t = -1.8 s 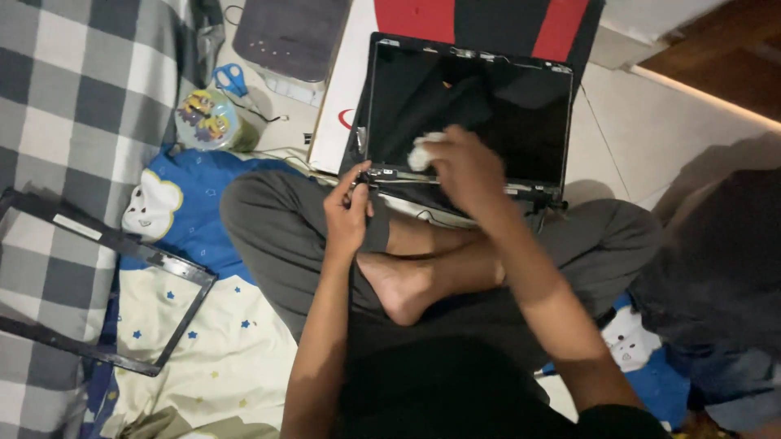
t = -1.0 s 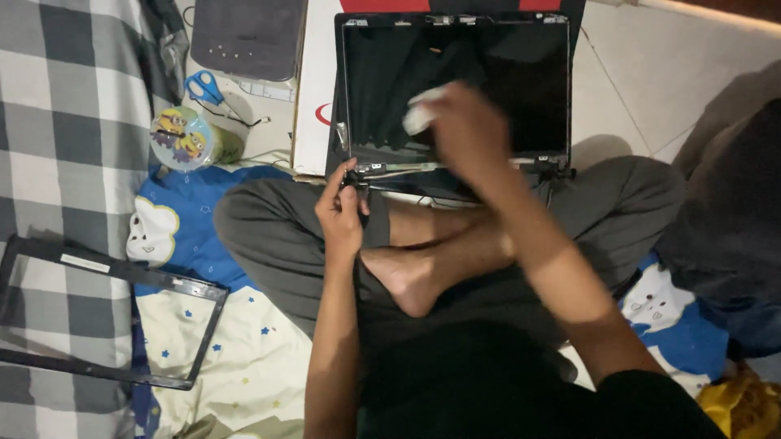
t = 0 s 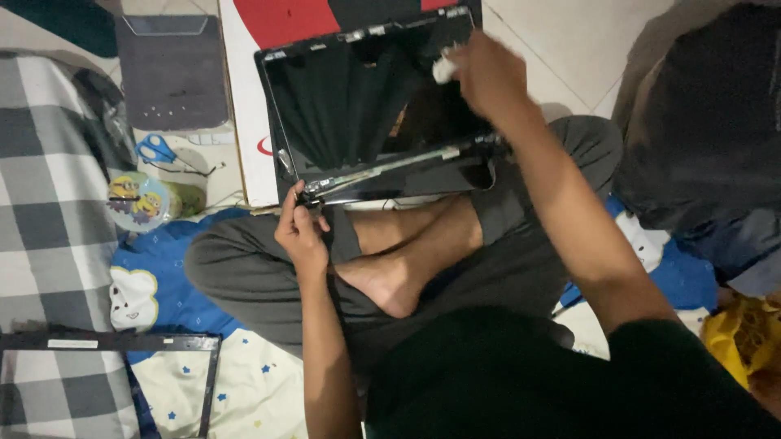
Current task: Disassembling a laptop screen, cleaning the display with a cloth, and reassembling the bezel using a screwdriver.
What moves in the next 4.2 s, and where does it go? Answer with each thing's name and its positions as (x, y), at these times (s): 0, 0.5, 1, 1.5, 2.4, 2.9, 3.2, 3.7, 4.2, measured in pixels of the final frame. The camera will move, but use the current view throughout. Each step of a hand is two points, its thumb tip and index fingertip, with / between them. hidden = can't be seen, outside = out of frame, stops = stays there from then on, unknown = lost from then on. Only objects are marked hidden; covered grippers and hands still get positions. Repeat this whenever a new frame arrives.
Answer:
crumpled white cloth: (444, 67) (448, 107) (525, 83) (472, 71) (388, 53) (295, 77) (309, 35) (337, 26) (415, 49)
black precision screwdriver: hidden hidden hidden (234, 181) (275, 116) (297, 81) (298, 82) (294, 76) (291, 76)
left hand: (299, 204)/(300, 182) (289, 197)/(294, 176) (272, 191)/(264, 171) (209, 169)/(231, 164) (244, 31)/(263, 31) (318, 104)/(306, 101) (317, 107)/(309, 104) (313, 103)/(298, 100) (313, 104)/(298, 100)
right hand: (460, 72)/(449, 59) (446, 104)/(449, 105) (511, 87)/(506, 61) (582, 69)/(555, 53) (434, 106)/(415, 104) (361, 131)/(344, 123) (388, 101)/(367, 85) (416, 85)/(394, 75) (485, 97)/(468, 93)

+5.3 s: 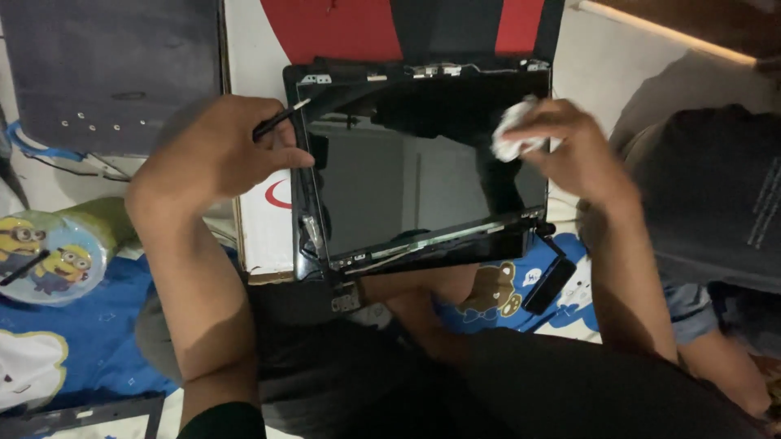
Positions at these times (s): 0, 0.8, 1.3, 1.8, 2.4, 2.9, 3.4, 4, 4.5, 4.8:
crumpled white cloth: (516, 132) (455, 177) (457, 41) stops
black precision screwdriver: (272, 123) (279, 136) (443, 138) (446, 180) (530, 161) (567, 157) (580, 167) (559, 179) (535, 207) (524, 213)
left hand: (298, 162)/(278, 161) (305, 179)/(292, 167) (351, 182)/(369, 170) (380, 203)/(389, 172) (234, 161)/(223, 121) (152, 181)/(151, 159) (133, 177)/(131, 157) (130, 170)/(129, 159) (391, 193)/(385, 185) (391, 191)/(388, 182)
right hand: (516, 159)/(498, 144) (482, 175)/(453, 175) (465, 134)/(453, 79) (488, 192)/(469, 185) (541, 179)/(527, 164) (578, 169)/(558, 155) (594, 182)/(579, 159) (569, 195)/(557, 175) (553, 226)/(537, 190) (540, 233)/(527, 198)

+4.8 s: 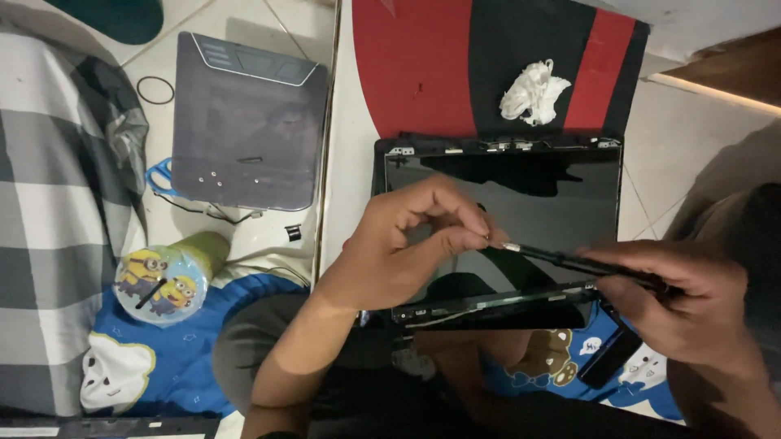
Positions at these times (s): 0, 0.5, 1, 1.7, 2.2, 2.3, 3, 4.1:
black precision screwdriver: (589, 266) (576, 265) (560, 251) (560, 239) (550, 276) (551, 278) (539, 233) (470, 168)
tiny silver screw: (493, 243) (484, 245) (449, 212) (408, 208) (403, 226) (407, 225) (436, 207) hidden
left hand: (474, 240)/(476, 234) (472, 244)/(474, 239) (441, 219)/(440, 211) (402, 215)/(382, 193) (404, 232)/(387, 213) (409, 232)/(389, 215) (425, 218)/(432, 201) (408, 177)/(417, 152)
right hand: (605, 288)/(595, 252) (594, 282)/(576, 250) (572, 281)/(572, 242) (578, 272)/(553, 231) (579, 311)/(553, 278) (577, 312)/(553, 274) (534, 254)/(521, 228) (468, 175)/(452, 167)

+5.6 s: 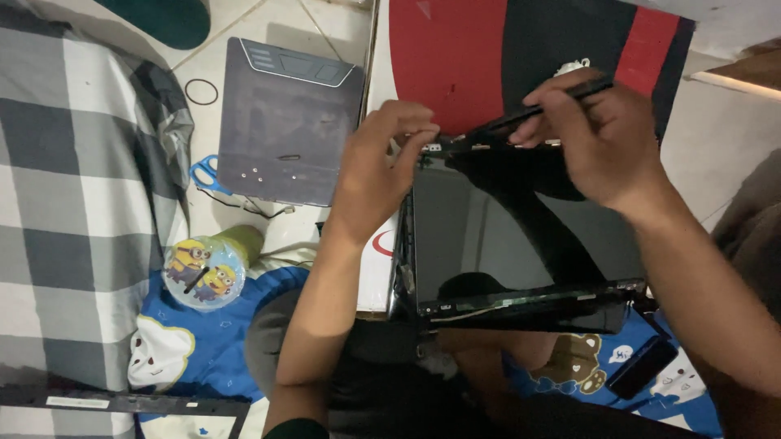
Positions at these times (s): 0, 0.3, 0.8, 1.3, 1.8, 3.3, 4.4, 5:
black precision screwdriver: (531, 112) (535, 114) (545, 115) (552, 115) (562, 120) (565, 129) (532, 139) (491, 137)
left hand: (429, 139)/(429, 118) (415, 138)/(424, 123) (451, 170)/(447, 145) (456, 168)/(455, 148) (460, 168)/(457, 149) (453, 160)/(451, 145) (444, 157)/(451, 143) (437, 151)/(447, 117)
right hand: (549, 101)/(533, 103) (565, 90)/(541, 101) (586, 82)/(556, 97) (590, 87)/(560, 99) (599, 95)/(571, 105) (622, 107)/(583, 115) (535, 142)/(518, 134) (501, 136)/(488, 129)

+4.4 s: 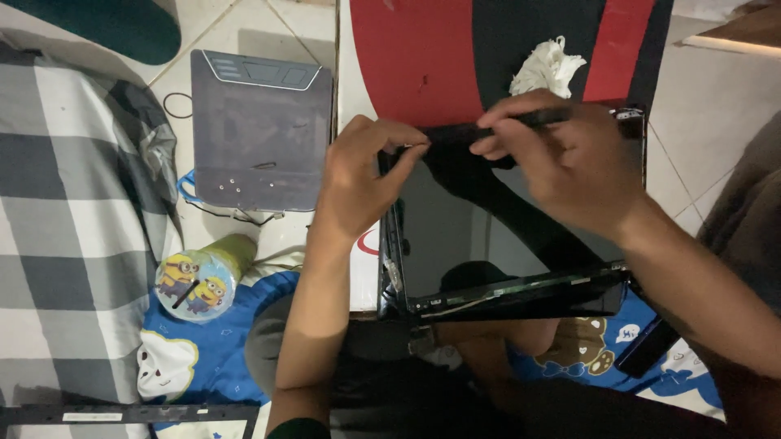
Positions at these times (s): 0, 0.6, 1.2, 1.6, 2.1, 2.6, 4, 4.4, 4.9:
black precision screwdriver: (500, 126) (459, 128) (460, 124) (454, 127) (461, 115) hidden hidden hidden hidden
left hand: (418, 152)/(422, 138) (413, 147)/(416, 112) (416, 145)/(419, 116) (415, 150)/(417, 120) (399, 144)/(415, 117) (447, 162)/(463, 134) (447, 143)/(457, 124) (445, 147)/(461, 130) (442, 150)/(463, 130)
right hand: (503, 128)/(486, 122) (468, 126)/(456, 121) (465, 117)/(454, 115) (459, 120)/(449, 119) (441, 134)/(438, 127) (447, 154)/(433, 140) (443, 130)/(443, 133) (456, 138)/(441, 138) (443, 131)/(450, 147)

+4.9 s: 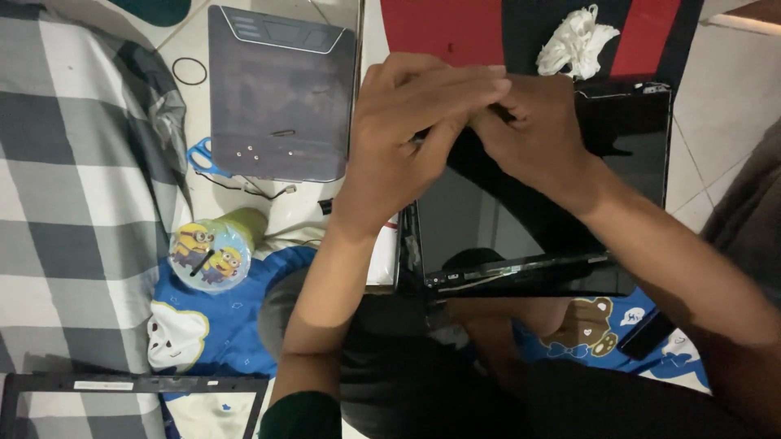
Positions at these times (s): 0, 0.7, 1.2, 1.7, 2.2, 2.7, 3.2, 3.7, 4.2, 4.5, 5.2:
black precision screwdriver: hidden hidden (627, 118) (642, 142) (628, 211) (613, 206) (543, 200) (508, 227) (674, 154) (775, 110) (736, 114)
tiny silver screw: hidden hidden (244, 151) (256, 147) (490, 183) (484, 178) (496, 176) hidden hidden hidden hidden
left hand: (474, 116)/(502, 92) (474, 122)/(490, 86) (237, 171)/(232, 152) (253, 161)/(249, 152) (476, 178)/(469, 169) (478, 179)/(471, 171) (486, 184)/(482, 171) (496, 198)/(494, 188) (520, 185)/(514, 152) (484, 141)/(480, 100) (466, 132)/(459, 95)
right hand: (470, 99)/(477, 116) (484, 102)/(479, 98) (632, 125)/(633, 108) (620, 159)/(641, 135) (640, 229)/(667, 200) (625, 223)/(650, 196) (576, 233)/(570, 210) (538, 246)/(495, 197) (633, 205)/(593, 159) outside/(748, 93) (762, 118)/(708, 105)

